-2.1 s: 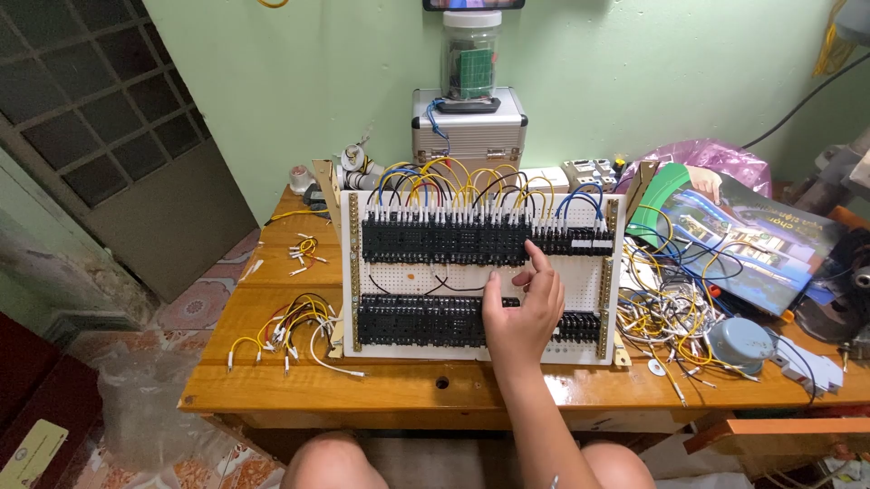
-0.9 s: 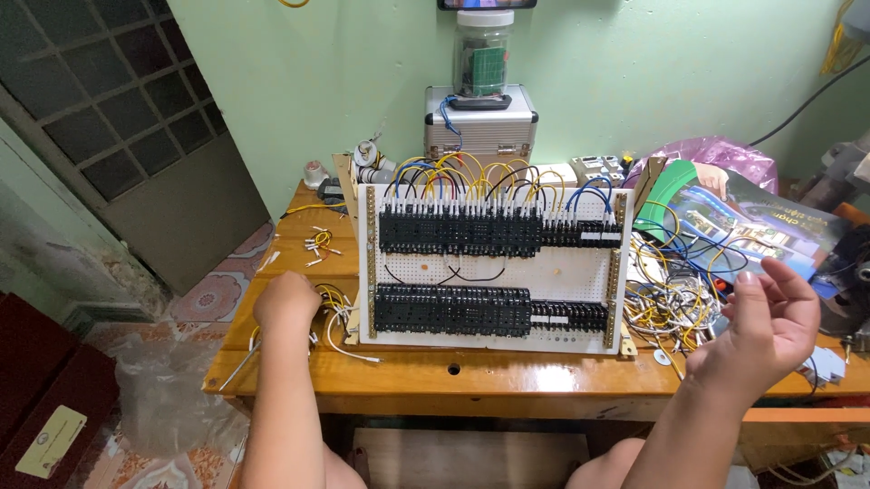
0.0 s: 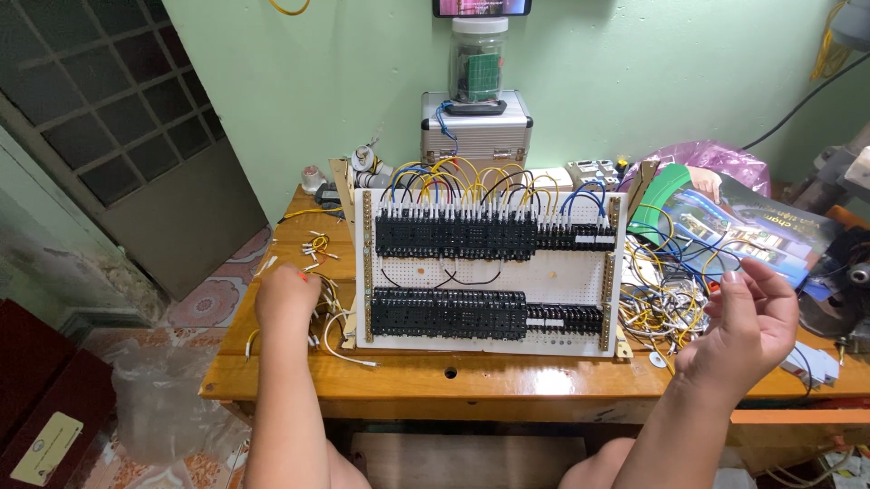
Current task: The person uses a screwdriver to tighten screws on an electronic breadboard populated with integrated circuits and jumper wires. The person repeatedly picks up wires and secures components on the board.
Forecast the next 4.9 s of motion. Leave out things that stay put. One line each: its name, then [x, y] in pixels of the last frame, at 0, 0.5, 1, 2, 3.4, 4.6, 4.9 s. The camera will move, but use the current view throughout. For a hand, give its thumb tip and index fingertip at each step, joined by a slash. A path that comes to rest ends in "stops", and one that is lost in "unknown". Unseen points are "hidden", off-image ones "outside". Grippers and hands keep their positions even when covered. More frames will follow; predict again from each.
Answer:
orange and blue screwdriver: [300, 277] [290, 260] [440, 345] [391, 290] [341, 246] [353, 275] [356, 277]
yellow jumper wire with white ends: hidden hidden [498, 312] [576, 309] [509, 330] [557, 330] [562, 323]
left hand: [307, 279]/[302, 293] [304, 250]/[309, 252] [469, 325]/[476, 315] [389, 302]/[368, 237] [358, 229]/[353, 232] [369, 263]/[350, 251] [375, 264]/[352, 245]
right hand: [734, 275]/[747, 268] [741, 278]/[755, 270] [540, 323]/[513, 319] [586, 296]/[581, 291] [509, 290]/[505, 273] [555, 287]/[561, 271] [560, 292]/[565, 275]

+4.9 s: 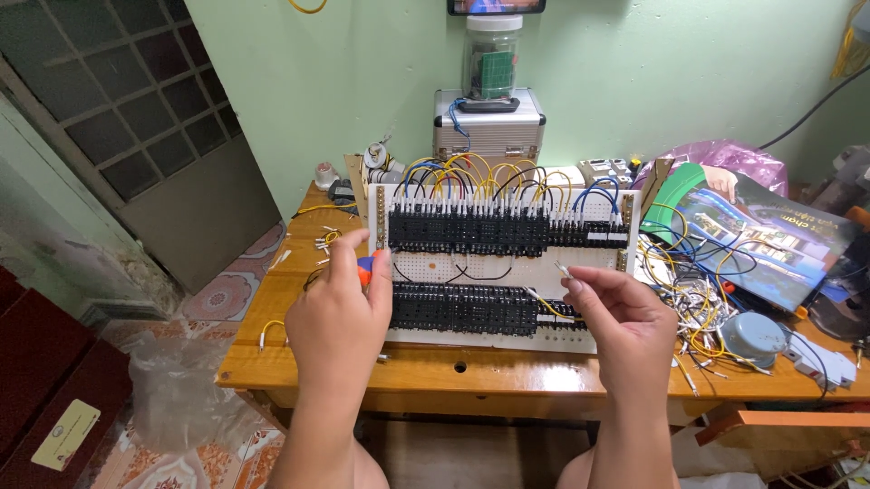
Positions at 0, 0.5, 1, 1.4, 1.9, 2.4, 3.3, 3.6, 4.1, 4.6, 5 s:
orange and blue screwdriver: [366, 269] [367, 267] [359, 264] [360, 262] [357, 265] [363, 260] [389, 313] [465, 318] [473, 327] [447, 316] [447, 311]
yellow jumper wire with white ends: [570, 318] [571, 301] [585, 322] [583, 321] [562, 298] [563, 307] [527, 332] [549, 343] [557, 340] [532, 320] [518, 322]
left hand: [384, 256]/[362, 238] [389, 251]/[366, 240] [383, 243]/[354, 226] [376, 245]/[355, 231] [380, 253]/[341, 221] [383, 257]/[332, 210] [414, 306]/[414, 285] [506, 315]/[500, 291] [522, 322]/[523, 317] [481, 289]/[481, 295] [482, 287]/[482, 285]
right hand: [568, 287]/[573, 270] [575, 284]/[575, 273] [581, 284]/[585, 272] [577, 283]/[580, 273] [557, 286]/[564, 278] [560, 285]/[567, 278] [528, 302]/[537, 288] [590, 323]/[616, 336] [601, 320]/[625, 322] [587, 295]/[602, 268] [564, 292]/[569, 276]

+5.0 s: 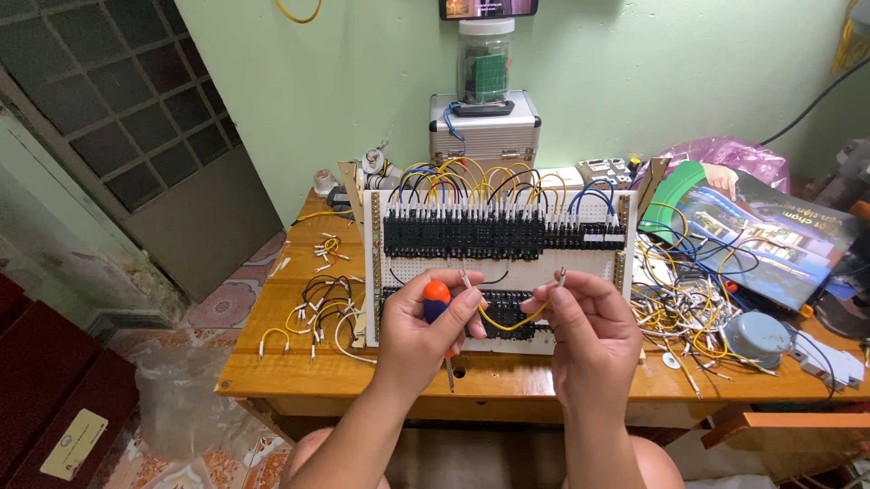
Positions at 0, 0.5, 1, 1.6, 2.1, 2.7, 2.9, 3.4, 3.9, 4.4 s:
orange and blue screwdriver: [439, 318] [395, 283] [388, 295] [377, 267] [369, 266] stops
yellow jumper wire with white ends: [511, 327] [493, 284] [454, 292] [426, 301] [421, 298] [414, 299] [415, 300] [418, 299] [415, 302] [414, 305]
left hand: [474, 293]/[474, 291] [430, 261]/[429, 273] [405, 249]/[405, 243] [399, 267]/[399, 255] [398, 263]/[375, 256] [388, 272]/[372, 258] stops
right hand: [558, 297]/[562, 281] [562, 281]/[564, 277] [510, 285]/[512, 275] [451, 295]/[456, 288] [444, 290]/[447, 282] stops

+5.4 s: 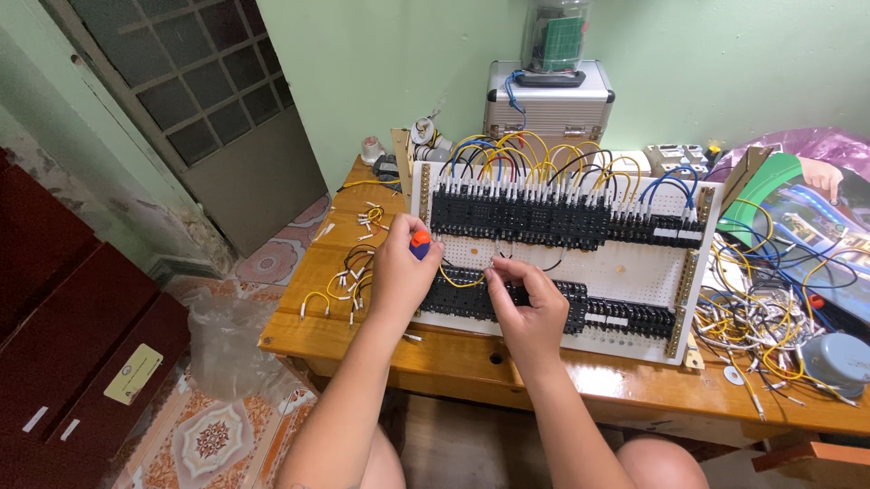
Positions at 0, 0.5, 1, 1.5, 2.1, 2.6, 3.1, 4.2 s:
orange and blue screwdriver: [419, 247] [421, 245] [433, 247] [439, 246] [358, 245] [384, 256] [392, 255] [403, 231]
yellow jumper wire with white ends: [459, 285] [461, 282] [465, 284] [465, 283] [456, 288] [457, 286] [458, 283] [448, 271]
left hand: [436, 247]/[423, 237] [439, 244]/[427, 234] [441, 245]/[439, 233] [443, 245]/[442, 233] [387, 231]/[363, 213] [402, 242]/[380, 241] [410, 243]/[392, 247] [419, 226]/[400, 198]
right hand: [490, 273]/[493, 262] [490, 273]/[493, 262] [490, 273]/[494, 262] [489, 274]/[494, 262] [487, 274]/[490, 265] [489, 273]/[493, 266] [493, 272]/[495, 264] [445, 247]/[439, 251]

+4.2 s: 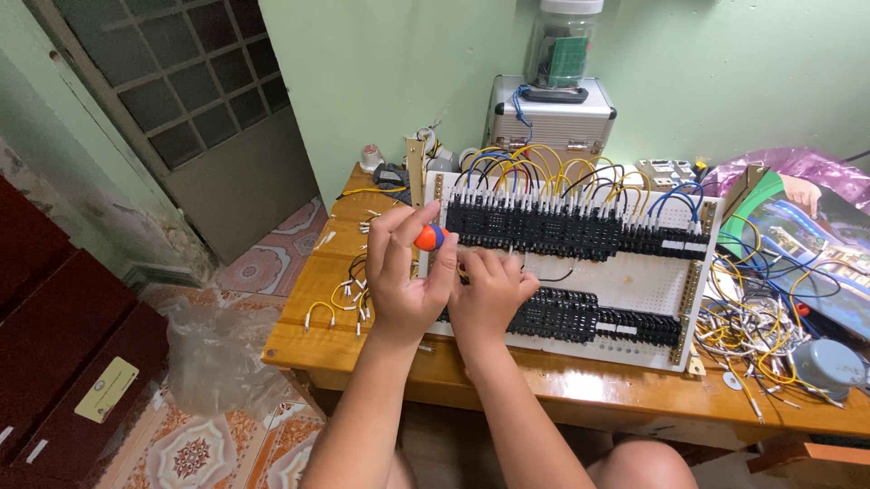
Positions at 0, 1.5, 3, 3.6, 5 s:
orange and blue screwdriver: [434, 239] [446, 261] [439, 254] [440, 254] [444, 259]
left hand: [448, 234]/[433, 206] [450, 270]/[442, 247] [452, 260]/[445, 247] [437, 264]/[435, 234] [453, 266]/[445, 234]

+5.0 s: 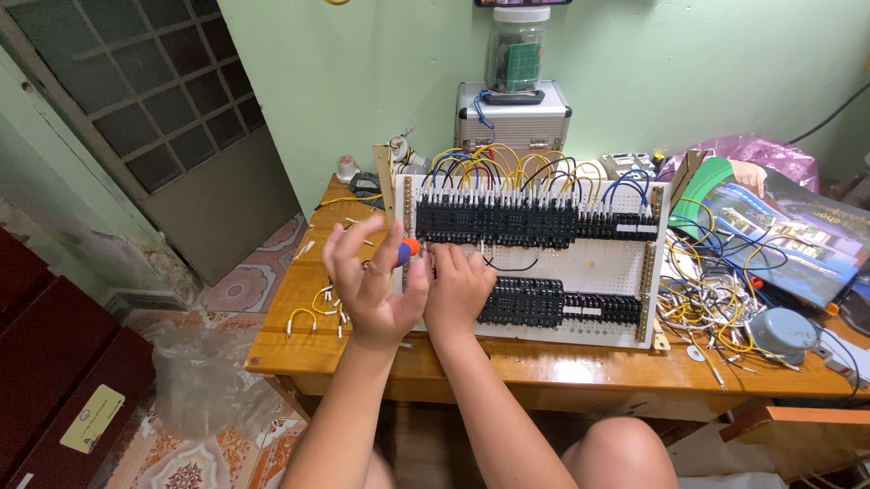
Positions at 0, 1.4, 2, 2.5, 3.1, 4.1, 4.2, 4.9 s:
orange and blue screwdriver: [405, 250] [422, 240] [423, 225] [433, 236] [474, 241] [480, 248] [484, 247] [475, 243]
yellow jumper wire with white ends: hidden [465, 274] [457, 273] [464, 268] [488, 257] hidden hidden [483, 266]
left hand: [415, 257]/[403, 226] [433, 239]/[411, 196] [437, 223]/[424, 181] [446, 241]/[433, 222] [487, 249]/[472, 229] [494, 259]/[470, 246] [497, 263]/[473, 249] [483, 259]/[450, 245]
right hand: [429, 251]/[431, 250] [492, 275]/[514, 255] [481, 254]/[498, 234] [497, 262]/[507, 252] [496, 261]/[507, 247] [492, 263]/[490, 249] [492, 264]/[492, 248] [491, 266]/[493, 261]

